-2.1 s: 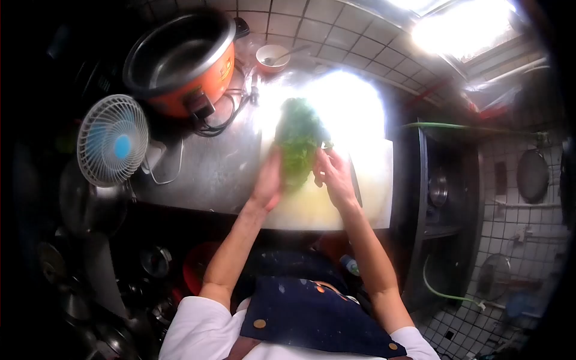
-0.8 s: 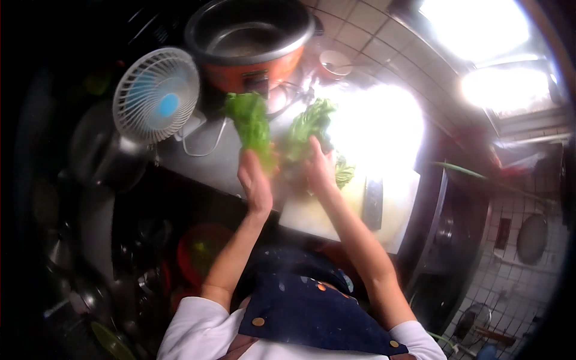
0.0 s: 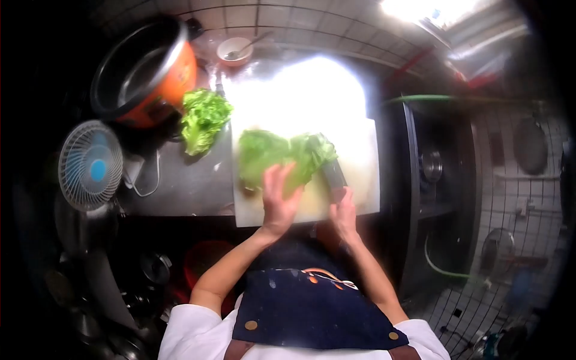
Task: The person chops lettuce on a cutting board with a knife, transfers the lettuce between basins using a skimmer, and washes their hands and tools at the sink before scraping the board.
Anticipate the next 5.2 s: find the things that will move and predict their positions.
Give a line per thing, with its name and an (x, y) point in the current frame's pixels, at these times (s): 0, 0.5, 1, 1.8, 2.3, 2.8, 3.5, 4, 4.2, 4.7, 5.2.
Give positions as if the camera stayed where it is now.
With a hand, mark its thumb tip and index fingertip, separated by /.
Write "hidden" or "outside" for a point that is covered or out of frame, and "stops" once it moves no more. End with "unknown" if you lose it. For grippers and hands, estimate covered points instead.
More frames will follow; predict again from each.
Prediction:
green lettuce bunch: (264, 158) (285, 163) (285, 163) (285, 163) (275, 157) (303, 172) (295, 171) (297, 169) (298, 167) (294, 169) (294, 170)
small bunch of lettuce leaves: (312, 153) (311, 176) (297, 173) (254, 170) hidden hidden hidden hidden hidden hidden hidden
kitchen knife: (334, 178) (321, 185) (310, 176) (314, 224) (336, 229) (325, 175) (310, 160) (294, 155) (309, 154) (303, 158) (301, 161)
left hand: (300, 186)/(293, 165) (315, 195)/(313, 184) (310, 206)/(306, 199) (260, 199)/(256, 190) (268, 174)/(261, 164) (291, 190)/(288, 178) (288, 193)/(287, 184) (290, 192)/(288, 188) (288, 193)/(287, 188) (287, 193)/(286, 189) (284, 199)/(282, 192)
right hand: (339, 203)/(344, 187) (353, 216)/(352, 213) (344, 202)/(344, 197) (361, 236)/(355, 230) (365, 252)/(363, 248) (353, 212)/(354, 204) (335, 189)/(332, 178) (323, 185)/(319, 172) (334, 189)/(332, 178) (332, 194)/(328, 184) (327, 200)/(326, 192)

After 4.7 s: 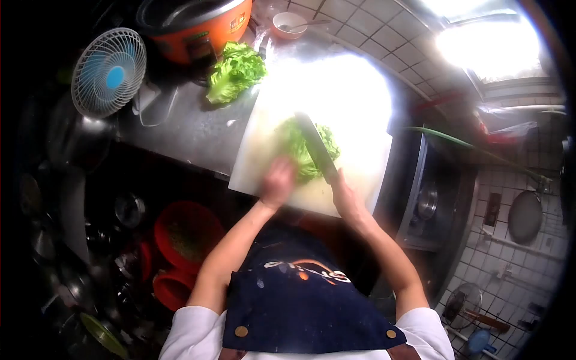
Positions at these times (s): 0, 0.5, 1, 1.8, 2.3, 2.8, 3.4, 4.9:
kitchen knife: (316, 146) (313, 148) (298, 144) (294, 155) (283, 147) (286, 144) (287, 146) (290, 148)
left hand: (294, 168)/(294, 163) (289, 173)/(290, 165) (290, 175)/(290, 170) (284, 176)/(284, 173) (285, 176)/(284, 172) (262, 175)/(262, 163) (268, 156)/(265, 152) (273, 184)/(270, 177)
right hand: (337, 185)/(337, 173) (331, 188)/(332, 180) (315, 179)/(317, 173) (319, 195)/(322, 191) (309, 186)/(309, 180) (305, 180)/(308, 173) (302, 178)/(306, 167) (311, 186)/(311, 178)

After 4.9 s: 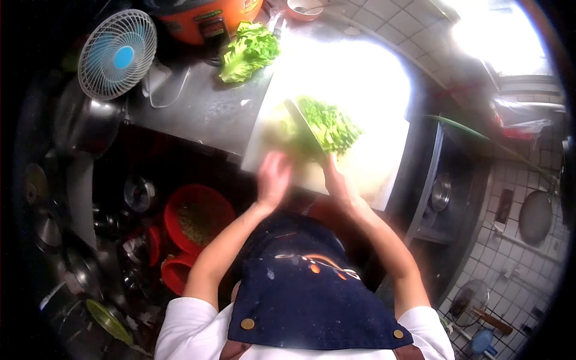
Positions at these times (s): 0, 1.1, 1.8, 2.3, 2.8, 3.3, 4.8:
green lettuce bunch: (320, 129) (319, 129) (326, 130) (329, 128) (328, 131) (333, 129) (191, 225)
kitchen knife: (306, 128) (290, 141) (320, 131) (385, 157) (381, 168) stops
left hand: (288, 164)/(285, 157) (293, 159)/(287, 150) (305, 177)/(304, 173) (308, 150)/(309, 136) (316, 151)/(318, 97) (343, 132)/(336, 113) (181, 259)/(184, 256)
right hand: (327, 167)/(328, 159) (316, 169)/(316, 160) (339, 169)/(341, 159) (386, 185)/(391, 181) (354, 125)/(366, 116) (346, 122)/(338, 116) (237, 221)/(231, 216)

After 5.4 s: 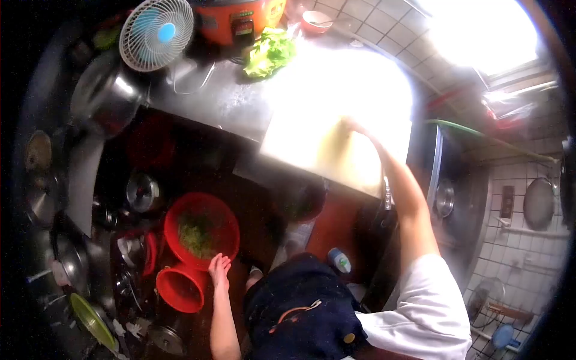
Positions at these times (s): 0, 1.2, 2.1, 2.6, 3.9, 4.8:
wire skimmer with wooden handle: hidden (169, 297) (167, 289) (174, 243) (170, 245) (178, 249)
left hand: (219, 257)/(221, 254) (224, 350)/(227, 347) (221, 328)/(222, 326) (222, 323)/(225, 321) (226, 322)/(229, 320) (228, 320)/(230, 319)
right hand: (351, 131)/(354, 126) (180, 288)/(183, 290) (215, 311)/(204, 302) (217, 270)/(210, 258) (217, 258)/(200, 251) (223, 271)/(212, 260)

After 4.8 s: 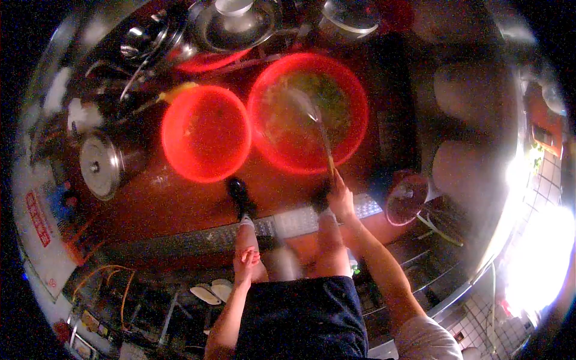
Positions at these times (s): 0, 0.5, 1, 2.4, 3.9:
green lettuce bunch: (311, 110) (303, 115) (308, 117) (309, 122) (296, 123)
wire skimmer with wooden handle: (301, 103) (313, 82) (337, 106) (301, 130) (350, 128)
left hand: (252, 251)/(254, 249) (251, 251)/(252, 249) (259, 251)/(261, 248) (273, 256)/(274, 253) (265, 254)/(268, 250)
right hand: (330, 194)/(335, 170) (345, 162)/(347, 134) (349, 183)/(359, 163) (345, 205)/(345, 188) (353, 207)/(360, 200)

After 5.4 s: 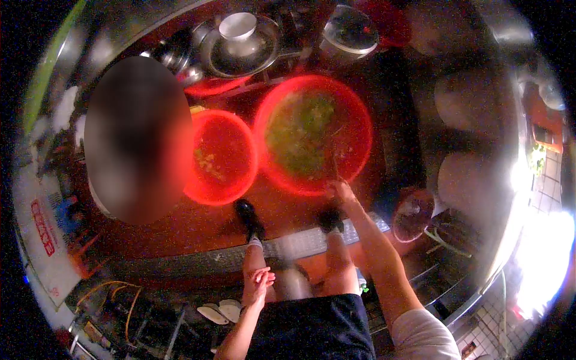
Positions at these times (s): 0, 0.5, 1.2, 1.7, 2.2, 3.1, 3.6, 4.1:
green lettuce bunch: (304, 130) (307, 112) (244, 127) (297, 140) (297, 140) (306, 134) (281, 126) (218, 138)
wire skimmer with wooden handle: (331, 144) (315, 120) (269, 135) (232, 157) (332, 124) (308, 137) (303, 138) (225, 130)
small red plastic basin: (214, 157) (214, 157) (214, 157) (214, 157) (214, 157) (218, 156) (218, 145) (222, 133)
left hand: (266, 272)/(268, 270) (263, 269)/(266, 267) (263, 248)/(266, 246) (254, 263)/(256, 261) (255, 260)/(258, 259) (246, 141)/(245, 144) (223, 185)/(219, 182) (227, 211)/(225, 210)
right hand: (332, 180)/(327, 181) (339, 211)/(339, 204) (330, 250)/(331, 234) (329, 233)/(321, 212) (373, 195)/(374, 177) (342, 220)/(341, 217) (354, 243)/(346, 238) (271, 208)/(268, 182)

